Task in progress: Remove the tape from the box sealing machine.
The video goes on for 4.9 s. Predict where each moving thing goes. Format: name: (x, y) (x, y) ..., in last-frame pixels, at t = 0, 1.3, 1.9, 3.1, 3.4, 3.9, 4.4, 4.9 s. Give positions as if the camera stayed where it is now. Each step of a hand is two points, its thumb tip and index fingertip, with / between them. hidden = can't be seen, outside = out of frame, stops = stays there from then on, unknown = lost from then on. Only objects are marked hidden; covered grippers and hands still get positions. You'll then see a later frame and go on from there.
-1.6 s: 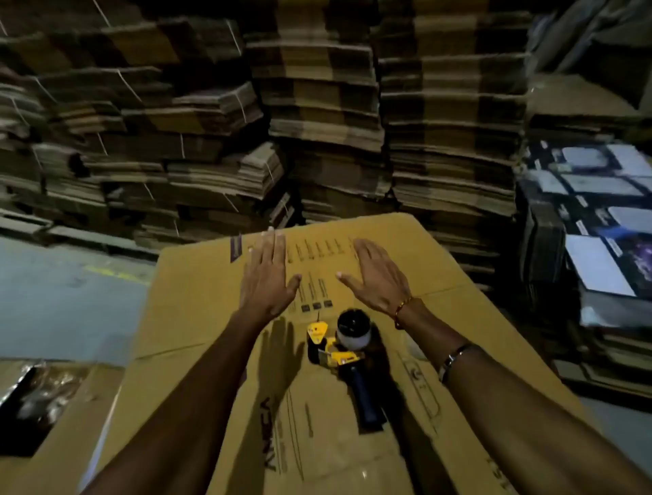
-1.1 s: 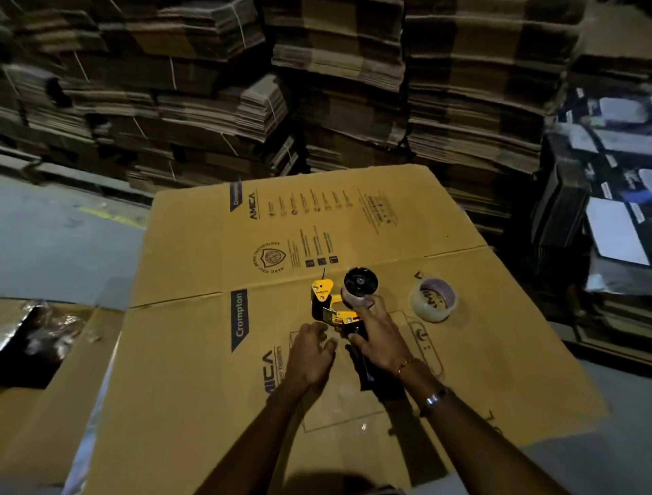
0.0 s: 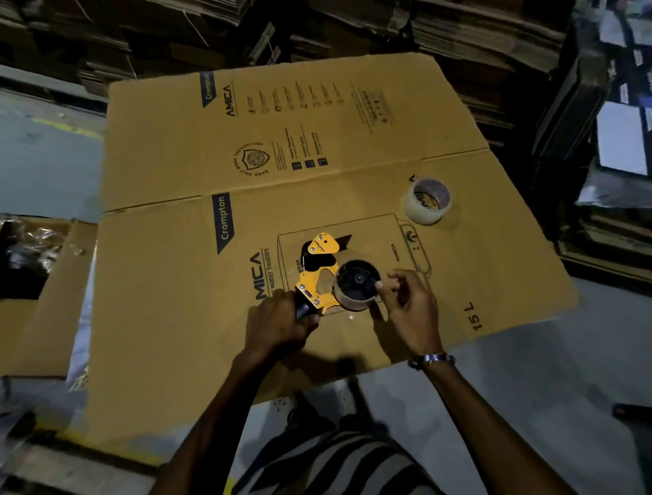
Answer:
yellow and black tape dispenser gun: (321, 281) (338, 300) (334, 343) (337, 374) (346, 376) (360, 398) (352, 382) (351, 387)
used-up white tape core: (357, 286) (369, 302) (369, 345) (375, 374) (378, 373) (384, 363) (393, 366) (391, 381)
left hand: (320, 314)/(299, 299) (336, 295)/(303, 254) (330, 328)/(305, 274) (330, 348)/(301, 311) (314, 337)/(304, 329) (314, 354)/(320, 341) (329, 349)/(309, 322) (325, 352)/(319, 320)
right hand: (378, 285)/(386, 275) (363, 299)/(368, 245) (374, 318)/(361, 293) (356, 349)/(376, 320) (363, 345)/(383, 323) (369, 346)/(394, 310) (374, 352)/(408, 296) (417, 356)/(382, 310)

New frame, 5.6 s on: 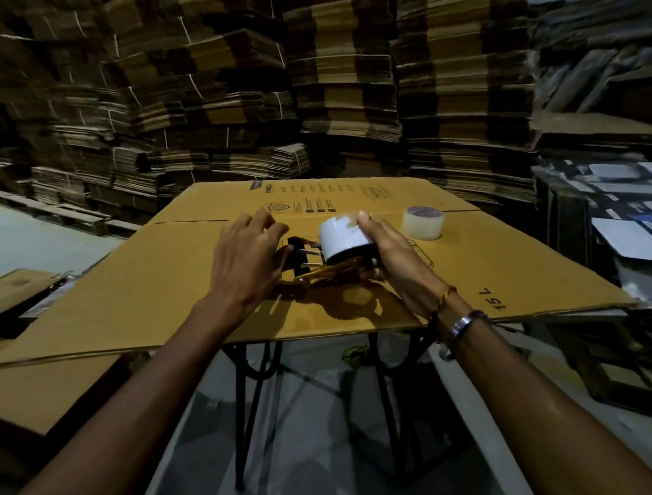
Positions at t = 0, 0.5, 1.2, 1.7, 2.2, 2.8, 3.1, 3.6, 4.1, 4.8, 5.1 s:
yellow and black tape dispenser gun: (311, 263) (307, 259) (315, 247) (315, 242) stops
used-up white tape core: (345, 237) (345, 246) (343, 278) (342, 277) (344, 277) (344, 279) (346, 275) stops
left hand: (291, 247)/(282, 224) (324, 267)/(315, 227) (354, 307)/(317, 241) (355, 304)/(317, 239) (353, 302)/(326, 252) (356, 311)/(325, 269) (357, 310)/(328, 269) (360, 303)/(331, 266) (363, 304)/(328, 253) (366, 306)/(334, 261) (367, 306)/(335, 259)
right hand: (362, 214)/(353, 222) (349, 237)/(355, 228) (339, 294)/(347, 254) (329, 300)/(343, 257) (332, 300)/(343, 256) (334, 301)/(346, 256) (334, 294)/(348, 254) (336, 291)/(347, 253) (329, 300)/(350, 242) (330, 295)/(347, 251) (331, 293)/(347, 250)

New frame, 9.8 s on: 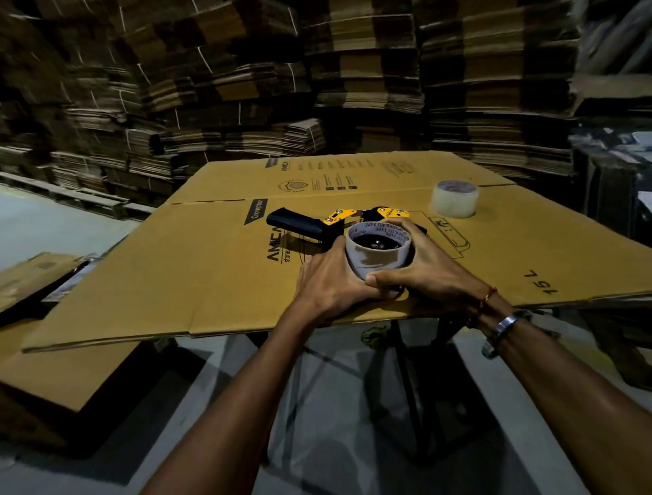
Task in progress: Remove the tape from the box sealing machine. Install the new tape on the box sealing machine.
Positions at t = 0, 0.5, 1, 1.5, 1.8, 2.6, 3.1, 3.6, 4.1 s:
yellow and black tape dispenser gun: (346, 220) (347, 219) (345, 220) (346, 220) (346, 229) (339, 218) (350, 234) (353, 232) (355, 235)
used-up white tape core: (378, 249) (379, 246) (379, 246) (379, 246) (375, 256) (377, 236) (401, 210) (448, 209) (452, 212)
right hand: (369, 281)/(376, 226) (362, 274)/(378, 226) (366, 271)/(377, 227) (363, 269)/(394, 200) (359, 274)/(375, 208) (363, 236)/(387, 194) (400, 195)/(418, 188) (442, 202)/(462, 195) (447, 204)/(467, 193)

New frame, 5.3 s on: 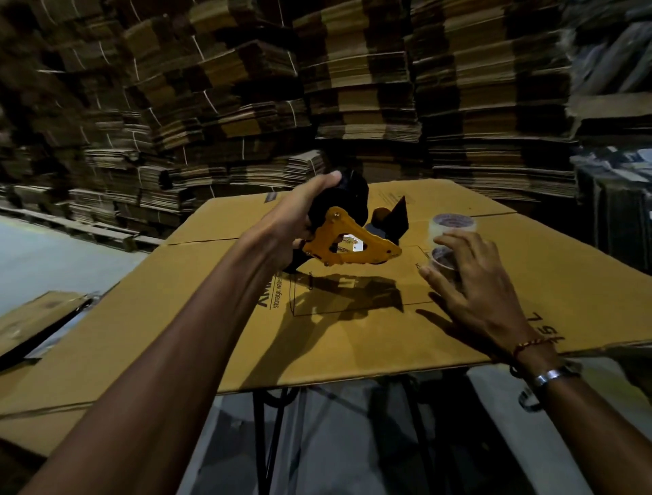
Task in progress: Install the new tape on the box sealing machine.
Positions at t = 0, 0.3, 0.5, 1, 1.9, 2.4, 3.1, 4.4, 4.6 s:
yellow and black tape dispenser gun: (344, 233) (347, 249) (348, 250) (348, 235) (344, 245) stops
used-up white tape core: (446, 265) (453, 270) (457, 270) (457, 270) (459, 262) (458, 268) stops
full roll of clear tape: (451, 226) (451, 226) (451, 226) (451, 226) (483, 197) (431, 246) (367, 277) (347, 300) (347, 306)
left hand: (339, 176)/(340, 190) (358, 235)/(337, 217) (365, 267)/(336, 234) (402, 286)/(387, 235) (477, 276)/(431, 232) (431, 289)/(388, 204) (366, 306)/(342, 237) (343, 297)/(324, 260) (344, 299)/(325, 262)
right hand: (425, 267)/(436, 244) (454, 248)/(460, 238) (497, 241)/(491, 238) (473, 235)/(490, 222) (469, 221)/(495, 181) (420, 291)/(441, 206) (377, 335)/(388, 243) (372, 297)/(372, 264) (361, 301)/(372, 279)

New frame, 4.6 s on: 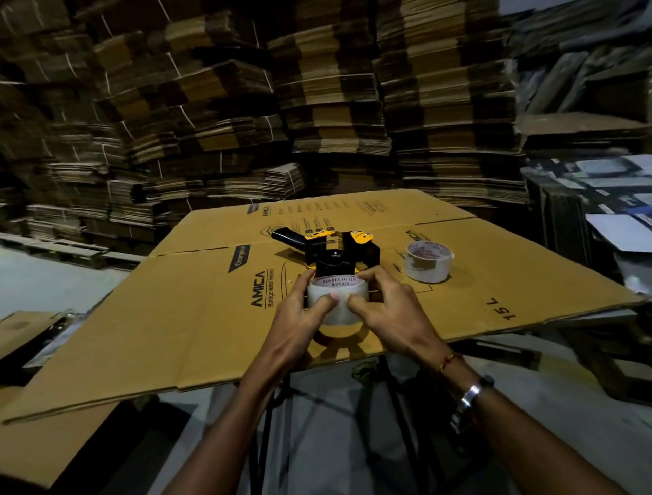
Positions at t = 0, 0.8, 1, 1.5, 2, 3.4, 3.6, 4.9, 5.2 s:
full roll of clear tape: (337, 298) (332, 302) (334, 299) (342, 296) (343, 294) (323, 291) (322, 291) (331, 290) (337, 294)
left hand: (334, 292)/(315, 262) (320, 290)/(316, 269) (314, 293)/(326, 278) (313, 300)/(318, 275) (328, 309)/(331, 278) (316, 277)/(316, 274) (316, 279)/(314, 277) (336, 299)/(319, 262) (349, 301)/(323, 262)
right hand: (349, 293)/(357, 274) (350, 288)/(342, 288) (362, 283)/(346, 282) (360, 277)/(351, 267) (363, 272)/(354, 267) (350, 292)/(346, 265) (353, 293)/(347, 266) (348, 297)/(352, 272) (350, 297)/(365, 284)

